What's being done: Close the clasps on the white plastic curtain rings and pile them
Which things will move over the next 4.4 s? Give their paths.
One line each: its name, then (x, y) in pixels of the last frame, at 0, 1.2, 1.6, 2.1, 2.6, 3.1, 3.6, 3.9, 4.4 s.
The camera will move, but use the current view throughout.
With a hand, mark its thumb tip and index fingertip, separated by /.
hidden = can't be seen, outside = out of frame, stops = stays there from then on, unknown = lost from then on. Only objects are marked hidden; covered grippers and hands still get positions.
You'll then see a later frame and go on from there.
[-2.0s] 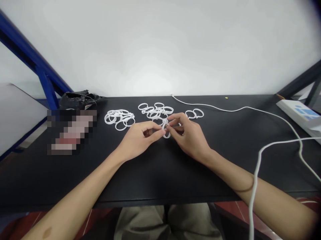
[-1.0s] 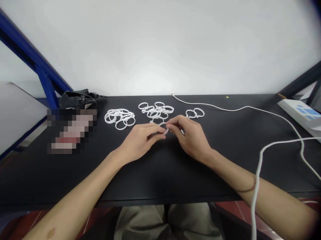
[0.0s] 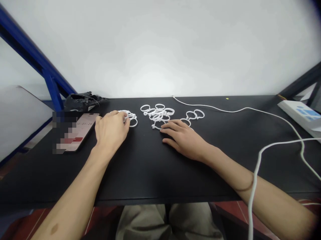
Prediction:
white plastic curtain ring: (159, 125) (163, 128) (165, 131) (136, 111) hidden hidden hidden hidden hidden
white plastic curtain ring: (145, 108) (145, 108) (145, 108) (145, 108) (145, 108) (144, 109) (170, 117) (172, 123) (174, 125)
left hand: (127, 117)/(126, 117) (164, 135)/(161, 138) (166, 137)/(167, 135) (138, 117)/(137, 117) (134, 116)/(130, 114) (142, 113)/(142, 114) (170, 128)/(171, 129) (171, 129)/(171, 131) (171, 128)/(171, 127)
right hand: (164, 140)/(159, 132) (168, 129)/(166, 123) (169, 126)/(169, 130) (165, 131)/(165, 120) (166, 133)/(165, 129) (166, 133)/(165, 130) (172, 122)/(169, 111) (173, 120)/(172, 117) (174, 121)/(174, 123)

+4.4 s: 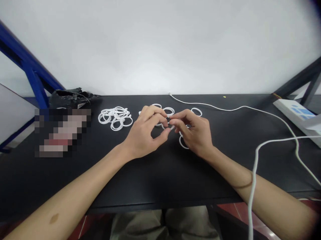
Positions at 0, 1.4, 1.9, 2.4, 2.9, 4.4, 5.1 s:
white plastic curtain ring: hidden (147, 111) (146, 106) (163, 127) (159, 130) (166, 131) hidden
left hand: (167, 128)/(167, 126) (132, 117)/(133, 107) (141, 110)/(139, 111) (160, 128)/(162, 127) (163, 132)/(159, 131) (168, 136)/(165, 134) (129, 113)/(126, 111)
right hand: (170, 120)/(171, 122) (164, 129)/(162, 126) (163, 130)/(161, 128) (166, 129)/(162, 127) (161, 131)/(161, 131) (167, 124)/(168, 128) (163, 132)/(160, 133)

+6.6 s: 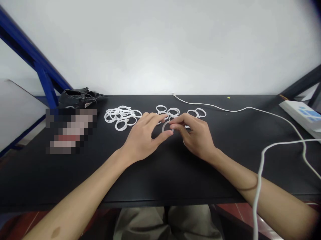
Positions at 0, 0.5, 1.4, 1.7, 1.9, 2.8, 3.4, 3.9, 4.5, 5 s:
white plastic curtain ring: (167, 127) (147, 116) hidden hidden hidden hidden hidden hidden hidden hidden
white plastic curtain ring: hidden (157, 120) (159, 127) (155, 129) (164, 131) (167, 124) (141, 110) (143, 110) (146, 111) (146, 111)
white plastic curtain ring: hidden hidden hidden hidden hidden hidden (170, 120) (169, 117) (169, 124) (171, 126)
white plastic curtain ring: (161, 108) (161, 108) (162, 112) (167, 113) stops
left hand: (171, 130)/(169, 117) (150, 118)/(148, 109) (158, 127)/(151, 129) (150, 123)/(149, 127) (159, 124)/(159, 126) (168, 130)/(168, 130) (144, 116)/(143, 117) (157, 122)/(157, 120) (165, 129)/(166, 130) (167, 131)/(167, 131)
right hand: (173, 123)/(172, 126) (162, 135)/(162, 125) (164, 133)/(164, 129) (168, 128)/(168, 123) (167, 126)/(167, 120) (173, 121)/(171, 122) (169, 129)/(169, 125) (174, 121)/(172, 121) (170, 122)/(171, 111) (174, 117)/(175, 123)

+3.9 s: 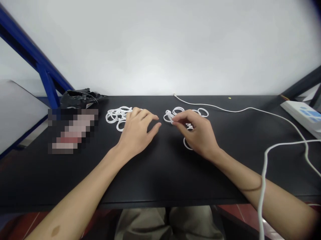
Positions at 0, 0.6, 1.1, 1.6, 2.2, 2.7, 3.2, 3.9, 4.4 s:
white plastic curtain ring: (170, 117) (170, 125) (172, 127) (172, 127) hidden hidden hidden hidden hidden
white plastic curtain ring: (168, 113) (168, 113) (168, 113) (168, 113) (170, 122) (166, 124) (169, 130) hidden hidden
white plastic curtain ring: (179, 110) (179, 110) (179, 110) (179, 110) (179, 110) (179, 110) (179, 110) (179, 110) (176, 117)
white plastic curtain ring: hidden hidden (178, 112) (178, 112) (178, 112) (178, 112) (178, 112) (178, 112) (177, 119)
left hand: (158, 123)/(158, 120) (167, 130)/(167, 131) (168, 131)/(168, 132) (168, 132)/(168, 132) (142, 118)/(140, 117) (166, 130)/(166, 130) (174, 138)/(169, 137) (142, 114)/(141, 114) (144, 114)/(145, 106)
right hand: (175, 122)/(173, 121) (171, 123)/(172, 112) (175, 118)/(176, 123) (175, 118)/(177, 123) (171, 130)/(172, 127) (174, 124)/(170, 121) (172, 123)/(173, 126) (181, 119)/(184, 114) (178, 120)/(177, 119)

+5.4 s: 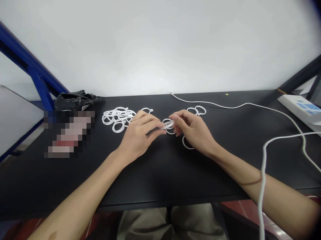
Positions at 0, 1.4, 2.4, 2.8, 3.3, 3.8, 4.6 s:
white plastic curtain ring: (169, 124) (165, 123) (166, 131) (166, 133) hidden hidden hidden
white plastic curtain ring: (169, 126) (166, 126) (166, 126) (166, 126) (169, 124) (161, 118) (166, 128)
left hand: (165, 129)/(164, 129) (161, 124)/(164, 116) (172, 137)/(170, 125) (173, 140)/(170, 127) (136, 117)/(134, 101) (163, 125)/(163, 127) (170, 135)/(170, 135)
right hand: (172, 116)/(171, 122) (169, 123)/(171, 125) (168, 123)/(170, 126) (168, 124)/(171, 129) (170, 128)/(170, 130) (173, 119)/(169, 115) (169, 124)/(169, 126)

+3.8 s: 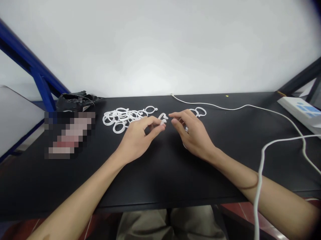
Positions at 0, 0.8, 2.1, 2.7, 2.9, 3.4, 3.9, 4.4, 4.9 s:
white plastic curtain ring: (162, 119) (167, 129) hidden hidden hidden hidden hidden hidden hidden
white plastic curtain ring: hidden hidden (192, 120) (168, 125) (164, 123) (168, 126) (163, 123) hidden hidden
white plastic curtain ring: hidden hidden (192, 138) (192, 138) (192, 138) (192, 138) (192, 138) (182, 128) (176, 133)
left hand: (164, 126)/(164, 128) (171, 136)/(170, 136) (133, 111)/(134, 109) (163, 128)/(166, 121) (164, 130)/(163, 129) (167, 131)/(167, 132) (163, 127)/(162, 128) (134, 112)/(134, 107) (167, 136)/(170, 132)
right hand: (173, 121)/(169, 117) (170, 125)/(170, 127) (184, 123)/(188, 121) (171, 130)/(164, 122) (172, 127)/(166, 119) (171, 123)/(172, 124) (174, 119)/(175, 118) (181, 117)/(182, 123) (179, 128)/(177, 127)

